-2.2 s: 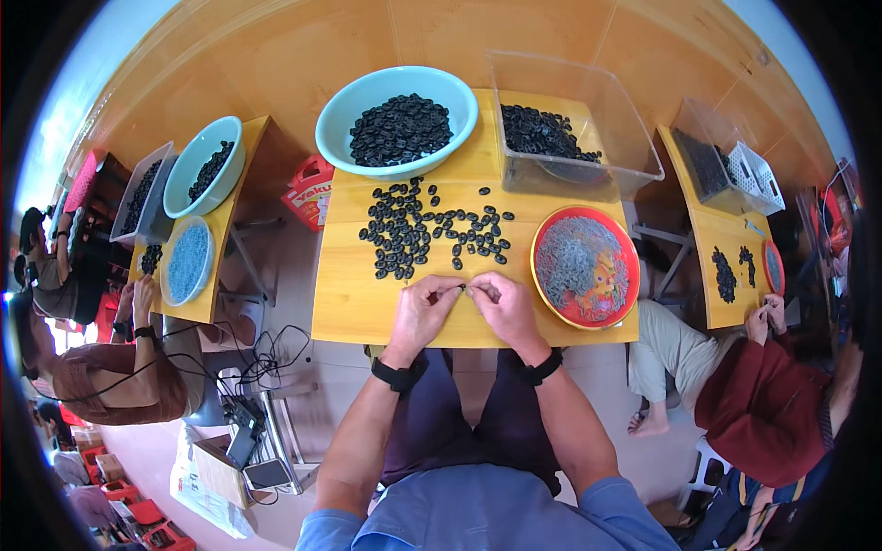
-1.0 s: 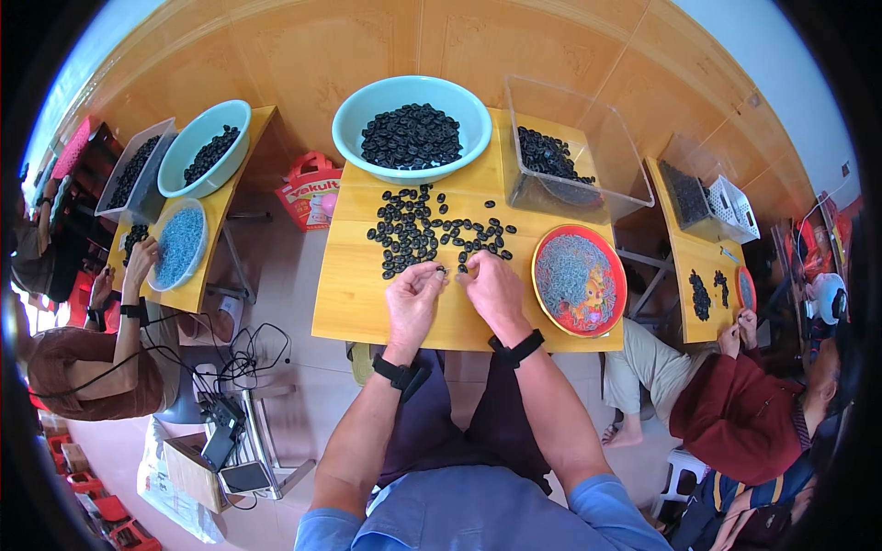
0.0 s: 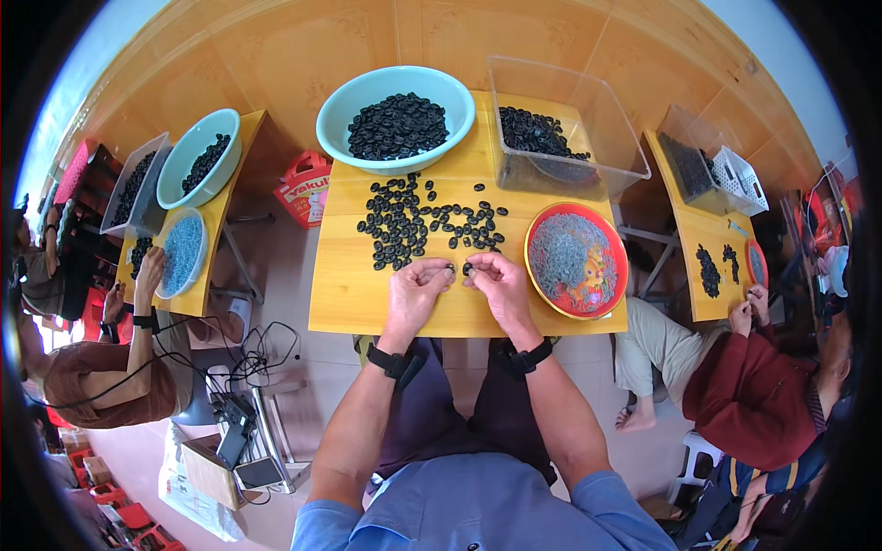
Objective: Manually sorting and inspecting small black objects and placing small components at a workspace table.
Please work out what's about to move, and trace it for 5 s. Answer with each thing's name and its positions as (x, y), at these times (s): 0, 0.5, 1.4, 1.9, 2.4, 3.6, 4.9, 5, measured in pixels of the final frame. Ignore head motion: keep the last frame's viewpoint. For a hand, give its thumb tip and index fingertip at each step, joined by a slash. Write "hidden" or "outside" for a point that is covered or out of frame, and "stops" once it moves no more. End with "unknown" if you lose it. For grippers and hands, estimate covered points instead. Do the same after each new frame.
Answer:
left hand: (447, 271)/(447, 264) (450, 272)/(448, 266) (453, 272)/(454, 270) (454, 272)/(452, 272) (450, 276)/(450, 270) (453, 275)/(451, 272) (465, 293)/(459, 278) (465, 292)/(458, 277)

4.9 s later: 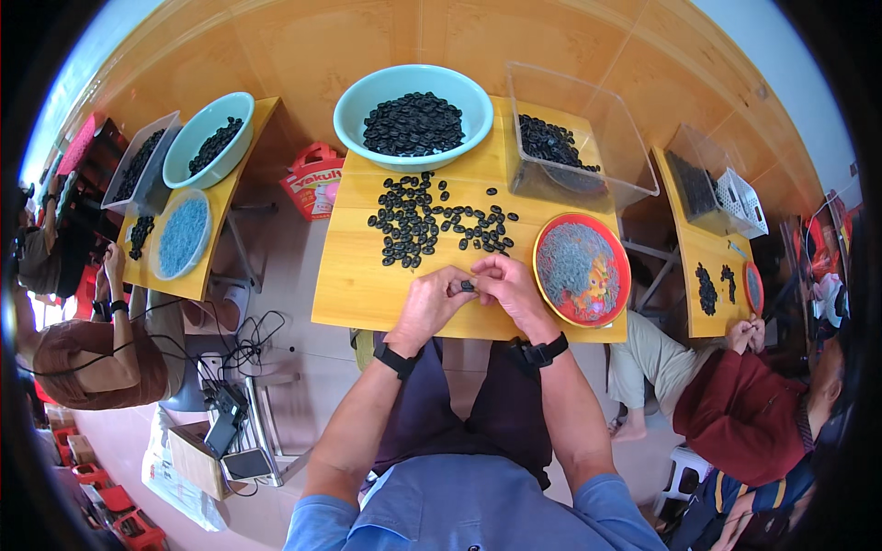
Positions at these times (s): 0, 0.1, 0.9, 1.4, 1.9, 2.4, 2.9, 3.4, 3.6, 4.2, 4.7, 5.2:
black oval plastic shell: (467, 285) (467, 284) (482, 264) hidden hidden hidden hidden hidden hidden hidden hidden hidden
small black plastic insert: hidden hidden hidden (479, 243) (453, 260) (446, 272) (447, 273) (448, 275) (448, 275) (449, 275) (452, 278) (460, 279)
left hand: (471, 295)/(466, 279) (471, 293)/(465, 278) (466, 283)/(464, 259) (446, 269)/(450, 262) (446, 269)/(445, 259) (441, 278)/(441, 270) (445, 277)/(446, 265) (447, 280)/(447, 272) (445, 279)/(445, 271) (447, 279)/(447, 271) (447, 280)/(449, 271) (456, 282)/(459, 273)
right hand: (473, 280)/(473, 273) (474, 278)/(474, 272) (487, 258)/(485, 258) (486, 241)/(485, 241) (457, 259)/(462, 256) (457, 274)/(454, 276) (593, 287)/(594, 285) (603, 278)/(602, 259) (602, 281)/(598, 266) (602, 288)/(598, 286) (601, 285)/(601, 285) (474, 286)/(477, 286)

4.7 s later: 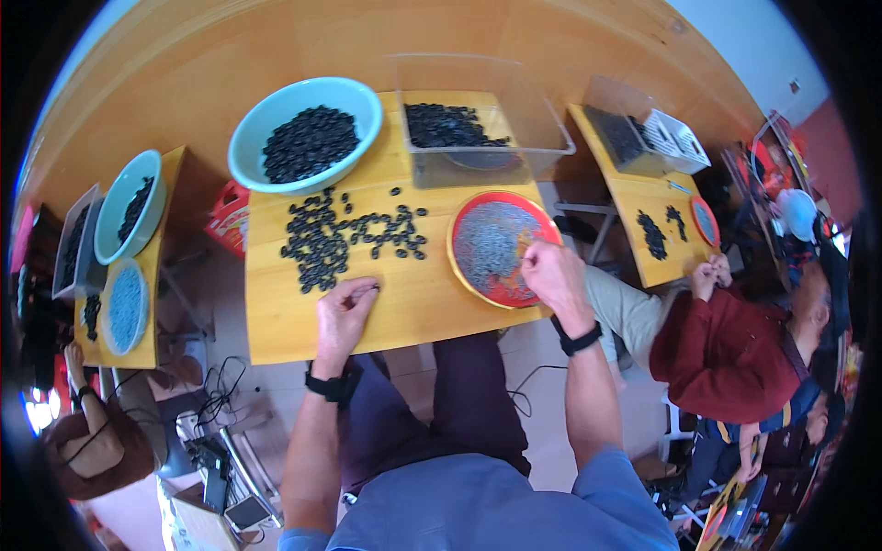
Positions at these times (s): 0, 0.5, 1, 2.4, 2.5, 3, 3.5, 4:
black oval plastic shell: hidden (422, 254) (422, 254) (422, 254) (422, 254) (422, 254) (404, 251) (405, 273)
right hand: (533, 259)/(534, 259) (398, 292)/(402, 291) (397, 288)/(401, 286) (399, 290)/(396, 285) (397, 289)/(396, 286) (395, 288)/(395, 287) (407, 271)/(407, 248) (415, 279)/(417, 263)

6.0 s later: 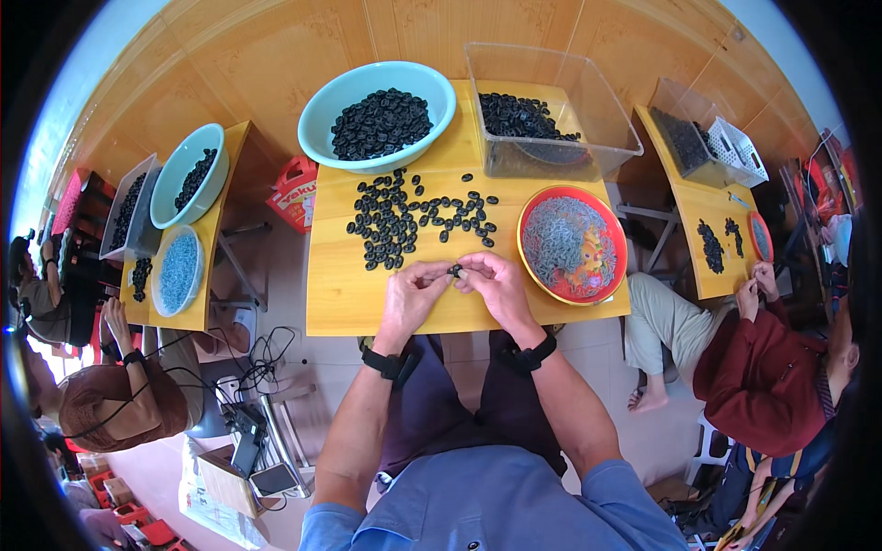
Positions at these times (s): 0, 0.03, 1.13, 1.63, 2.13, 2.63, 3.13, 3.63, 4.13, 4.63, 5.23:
black oval plastic shell: (456, 270) (456, 270) (457, 272) (457, 285) (457, 285) (464, 288) hidden hidden hidden hidden hidden
bunch of black oval plastic pieces: (459, 215) (459, 215) (459, 215) (459, 215) (459, 215) (459, 215) (449, 216) (456, 239) stops
left hand: (448, 278)/(447, 267) (448, 278)/(448, 267) (454, 276)/(448, 271) (463, 296)/(457, 276) (464, 294)/(456, 281) (465, 296)/(465, 280) (437, 265)/(441, 258) (427, 264)/(431, 255) (435, 271)/(443, 261) (441, 277)/(450, 265) (448, 300)/(446, 271)
right hand: (465, 271)/(458, 262) (464, 270)/(458, 262) (467, 270)/(461, 267) (462, 280)/(465, 271) (461, 279)/(465, 274) (468, 282)/(471, 277) (454, 198)/(450, 172) (445, 276)/(446, 230) (469, 329)/(481, 278) (466, 303)/(487, 258) (457, 318)/(477, 273)

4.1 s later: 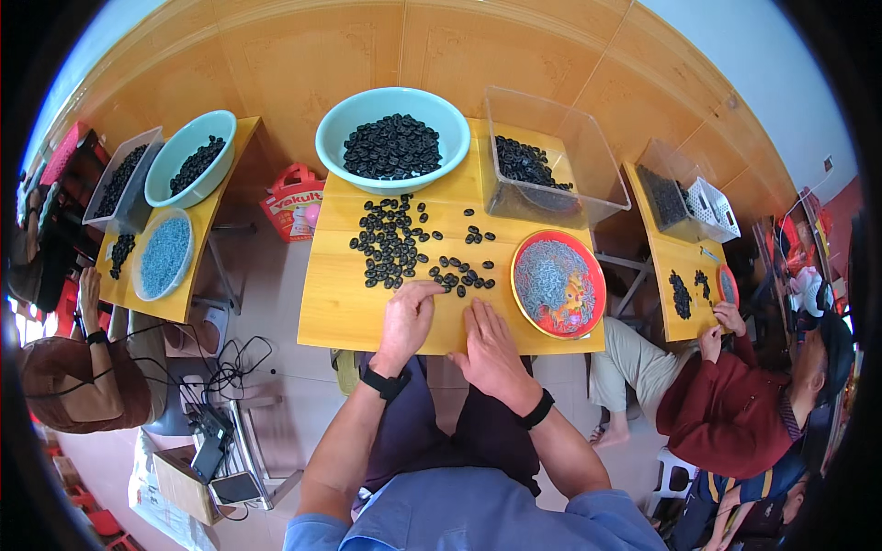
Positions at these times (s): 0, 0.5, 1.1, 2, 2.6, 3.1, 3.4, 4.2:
small black plastic insert: hidden hidden hidden (461, 260) (468, 316) (463, 318) (451, 309) (441, 314)
left hand: (429, 296)/(438, 288) (434, 302)/(445, 292) (439, 325)/(441, 297) (467, 339)/(466, 303) (461, 320)/(459, 314) (456, 317)/(455, 318) (442, 307)/(446, 309) (438, 316)/(439, 308)
right hand: (455, 354)/(472, 308) (455, 330)/(479, 290) (445, 343)/(468, 302) (467, 262)/(466, 256) (470, 320)/(471, 303) (467, 322)/(472, 307) (473, 315)/(475, 305) (452, 318)/(450, 315)

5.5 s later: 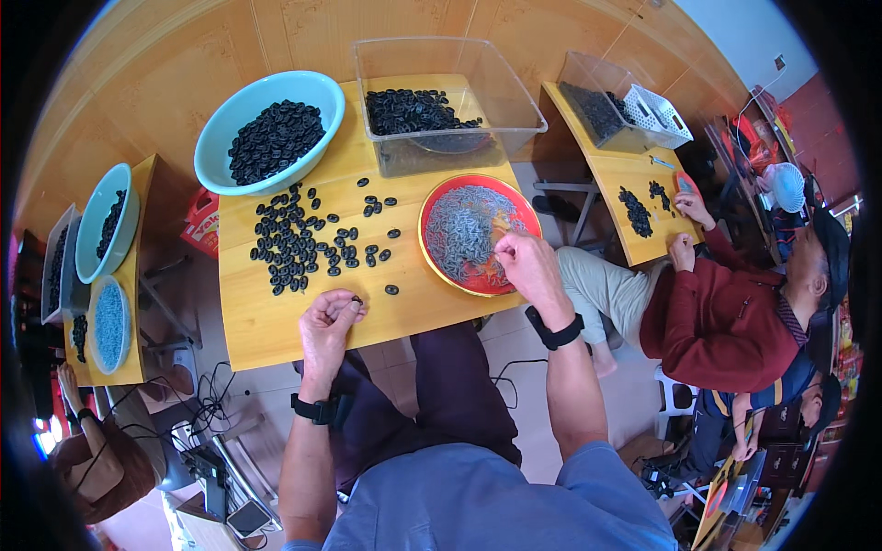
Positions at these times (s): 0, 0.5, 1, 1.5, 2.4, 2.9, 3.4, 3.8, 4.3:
right hand: (501, 253)/(500, 252) (491, 268)/(491, 268) (498, 262)/(497, 260) (490, 266)/(490, 266) (379, 301)/(380, 295) stops

